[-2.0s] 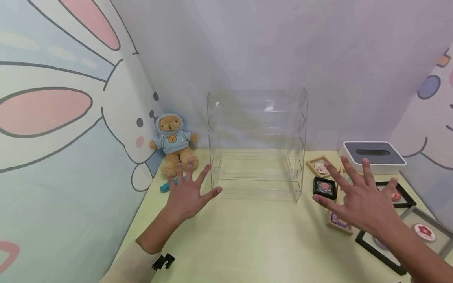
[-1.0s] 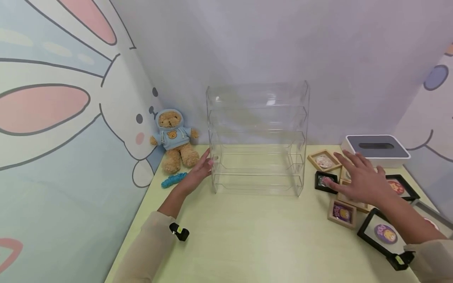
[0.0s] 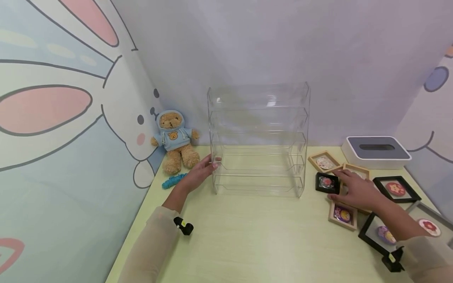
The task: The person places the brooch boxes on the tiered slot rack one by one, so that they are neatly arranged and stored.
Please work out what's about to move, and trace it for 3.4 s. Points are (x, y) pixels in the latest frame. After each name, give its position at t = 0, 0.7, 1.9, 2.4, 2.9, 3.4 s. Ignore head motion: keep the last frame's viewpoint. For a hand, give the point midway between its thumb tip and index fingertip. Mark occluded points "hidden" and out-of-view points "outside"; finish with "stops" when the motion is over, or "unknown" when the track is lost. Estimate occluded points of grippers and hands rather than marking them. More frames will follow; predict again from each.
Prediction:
small black brooch box: (327, 183) (326, 183) (346, 128) (314, 102) (270, 88) (247, 87)
right hand: (334, 185) (329, 185) (355, 130) (322, 103) (276, 86) (250, 84)

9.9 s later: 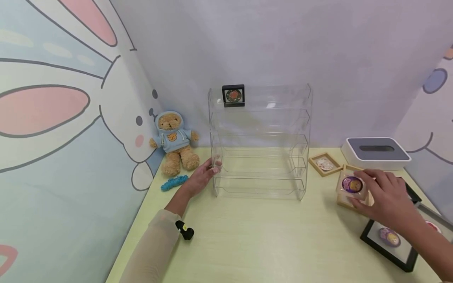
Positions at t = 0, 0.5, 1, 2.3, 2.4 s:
small wooden box with purple brooch: (352, 185) (358, 151) (341, 115) (268, 87) (266, 88)
right hand: (358, 190) (368, 155) (348, 115) (272, 84) (271, 86)

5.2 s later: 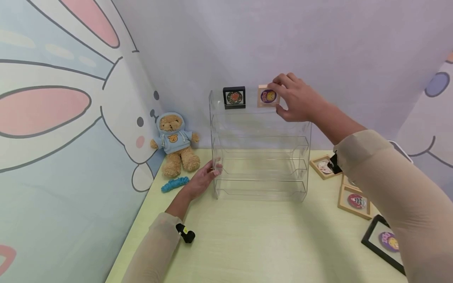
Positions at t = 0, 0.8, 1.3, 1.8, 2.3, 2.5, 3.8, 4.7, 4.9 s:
wooden box with white brooch: (326, 167) (326, 167) (326, 167) (326, 167) (326, 167) (327, 167) (318, 166) (342, 145) (345, 141)
right hand: (274, 94) (319, 103) (351, 131) (350, 157) (341, 165) (338, 166) (322, 167) (347, 148) (352, 144)

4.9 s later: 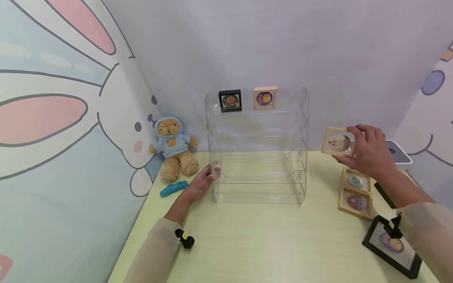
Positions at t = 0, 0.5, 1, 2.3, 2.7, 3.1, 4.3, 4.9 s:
wooden box with white brooch: (339, 142) (344, 130) (333, 121) (259, 115) (245, 113) (233, 117) (232, 122) (232, 122)
right hand: (348, 145) (353, 131) (341, 121) (262, 116) (247, 115) (236, 117) (241, 119) (282, 124)

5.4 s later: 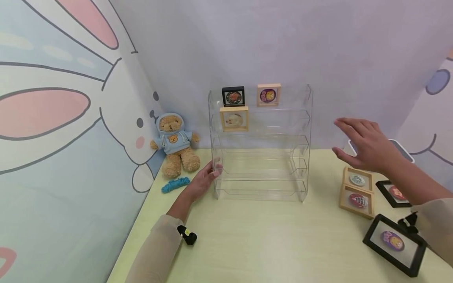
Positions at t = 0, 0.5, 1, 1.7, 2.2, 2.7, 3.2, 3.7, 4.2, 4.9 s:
wooden box with pale green brooch: (357, 180) (357, 180) (357, 180) (360, 182) (358, 182) (361, 180) (363, 175) (362, 163) (358, 151) (345, 130)
wooden box with red brooch: (357, 201) (357, 201) (357, 201) (355, 204) (346, 201) stops
right hand: (338, 137) (365, 161) (375, 179) (372, 183) (368, 187) (367, 184) (370, 179) (370, 165) (366, 153) (351, 132)

